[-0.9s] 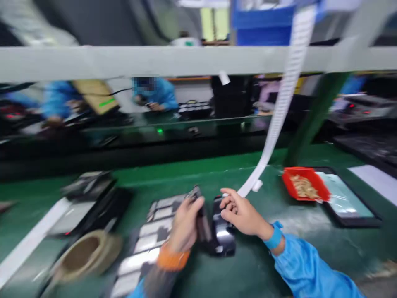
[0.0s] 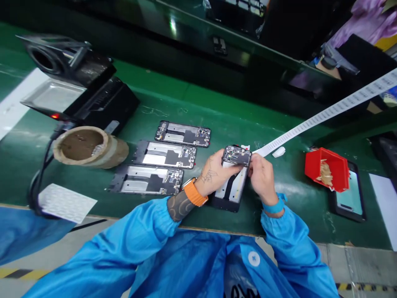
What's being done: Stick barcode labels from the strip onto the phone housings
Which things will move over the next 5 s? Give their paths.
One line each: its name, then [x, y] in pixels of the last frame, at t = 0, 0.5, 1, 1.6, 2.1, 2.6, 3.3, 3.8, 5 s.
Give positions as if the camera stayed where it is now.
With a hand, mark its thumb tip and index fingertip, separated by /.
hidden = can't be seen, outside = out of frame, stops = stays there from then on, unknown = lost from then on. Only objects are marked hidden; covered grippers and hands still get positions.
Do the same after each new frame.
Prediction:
black phone housing: [232, 176] [235, 178] [235, 180] [230, 177] [229, 177] [226, 178] [220, 176] [219, 179] [223, 178]
long white barcode label strip: [329, 113] [329, 113] [329, 113] [329, 113] [329, 113] [329, 113] [329, 113] [366, 101] [351, 89]
tan adhesive backing strip: hidden hidden [232, 191] [226, 183] [229, 181] [228, 189] [335, 161] hidden hidden
left hand: [242, 166]/[238, 155] [239, 156]/[236, 154] [242, 157]/[247, 163] [226, 144]/[246, 158] unknown
right hand: [252, 158]/[247, 164] [240, 174]/[238, 167] [238, 174]/[240, 172] [236, 173]/[232, 176] [231, 174]/[226, 177] [225, 181]/[225, 186] [334, 159]/[341, 152] [269, 153]/[266, 149] [269, 153]/[265, 149]

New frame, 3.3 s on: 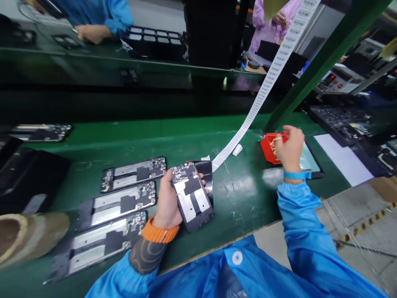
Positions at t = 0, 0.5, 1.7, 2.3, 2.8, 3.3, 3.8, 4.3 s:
black phone housing: [192, 196] [192, 200] [197, 197] [196, 196] [202, 187] [187, 183] [182, 189] [185, 185]
long white barcode label strip: [270, 79] [263, 91] [258, 83] [258, 84] [257, 114] stops
small barcode label: hidden hidden hidden hidden hidden [198, 191] [172, 225] [160, 247]
left hand: [173, 169]/[197, 170] [172, 172]/[196, 173] [172, 171]/[195, 173] [171, 170]/[195, 172] [167, 170]/[189, 168] [152, 170]/[172, 169] [164, 176]/[174, 169] [164, 174]/[175, 169]
right hand: [275, 138]/[278, 130] [229, 154]/[226, 150] [229, 153]/[225, 152] [228, 153]/[227, 155] [213, 169]/[215, 170] [197, 190]/[201, 190] [170, 223]/[180, 221] [165, 240]/[172, 235]

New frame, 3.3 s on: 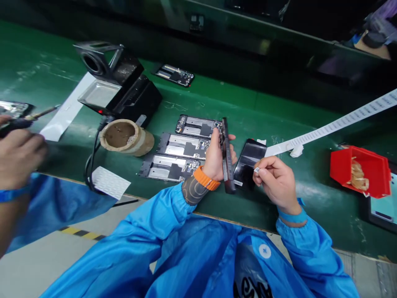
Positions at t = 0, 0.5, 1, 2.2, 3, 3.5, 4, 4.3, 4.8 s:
black phone housing: [227, 155] [222, 158] [225, 156] [253, 145] [241, 74] [240, 57] [239, 38] stops
black phone housing: [174, 75] [174, 75] [174, 75] [174, 75] [174, 75] [174, 75] [233, 80] [247, 77] [287, 155]
long white barcode label strip: [335, 126] [335, 126] [335, 126] [335, 126] [335, 126] [335, 126] [378, 114] outside [342, 122]
small barcode label: [256, 170] [229, 187] [213, 198] hidden hidden hidden hidden hidden hidden
left hand: [217, 131]/[235, 137] [227, 141]/[239, 138] [231, 139]/[242, 139] [210, 125]/[226, 128] [262, 71]/[259, 75] unknown
right hand: [257, 169]/[258, 171] [230, 185]/[234, 187] [218, 195]/[225, 195] [273, 159]/[270, 156] [279, 162]/[276, 163] [278, 152]/[274, 152] [279, 153]/[274, 155] [282, 153]/[276, 155] [261, 163]/[265, 145]

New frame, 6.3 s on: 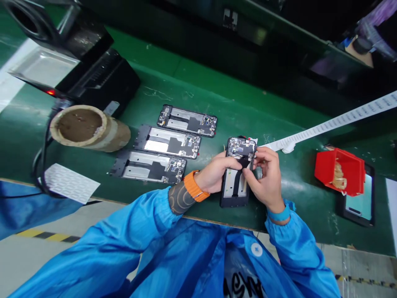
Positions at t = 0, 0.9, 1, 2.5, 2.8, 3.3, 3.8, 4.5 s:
left hand: [243, 167]/[251, 157] [248, 147]/[252, 152] [249, 147]/[253, 152] [249, 148]/[255, 153] [249, 148]/[257, 152] [249, 149]/[257, 153] [246, 149]/[256, 153] [225, 137]/[248, 152]
right hand: [246, 167]/[253, 153] [247, 167]/[243, 165] [246, 168]/[243, 168] [248, 168]/[245, 167] [248, 168]/[246, 167] [248, 167]/[246, 167] [247, 166]/[243, 165] [267, 167]/[271, 172]

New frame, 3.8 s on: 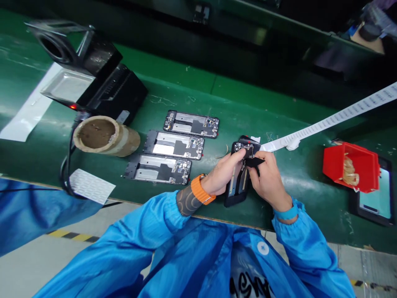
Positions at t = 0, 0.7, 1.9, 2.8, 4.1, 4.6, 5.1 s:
black phone housing: [239, 174] [235, 168] [237, 172] [239, 178] [242, 180] stops
tan adhesive backing strip: hidden [227, 177] hidden hidden [231, 186] [240, 185] [237, 187]
left hand: [247, 148]/[258, 152] [227, 139]/[250, 151] [234, 143]/[253, 158] [242, 149]/[260, 164] [242, 149]/[262, 166] [240, 144]/[262, 159] [241, 144]/[261, 156]
right hand: [250, 166]/[246, 164] [269, 165]/[273, 171] [268, 157]/[265, 163] [246, 177]/[247, 162] [255, 168]/[262, 154] [244, 174]/[238, 172] [242, 175]/[237, 175]

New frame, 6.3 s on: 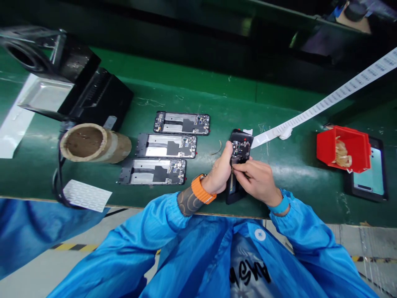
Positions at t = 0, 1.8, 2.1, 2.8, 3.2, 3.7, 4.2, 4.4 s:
crumpled white wad: [285, 133] [285, 133] [285, 133] [285, 133] [285, 133] [286, 130] [302, 125] [309, 126]
tan adhesive backing strip: [233, 180] [235, 182] [235, 182] [236, 183] [362, 140] hidden hidden hidden
left hand: [230, 138]/[252, 153] [232, 143]/[249, 155] [232, 144]/[250, 155] [233, 143]/[247, 152] [219, 135]/[247, 148] stops
right hand: [235, 169]/[231, 172] [239, 169]/[238, 172] [238, 170]/[239, 172] [236, 168]/[234, 170] [359, 137]/[348, 141] [288, 134]/[296, 124] [307, 128]/[305, 123] [312, 127]/[309, 124]

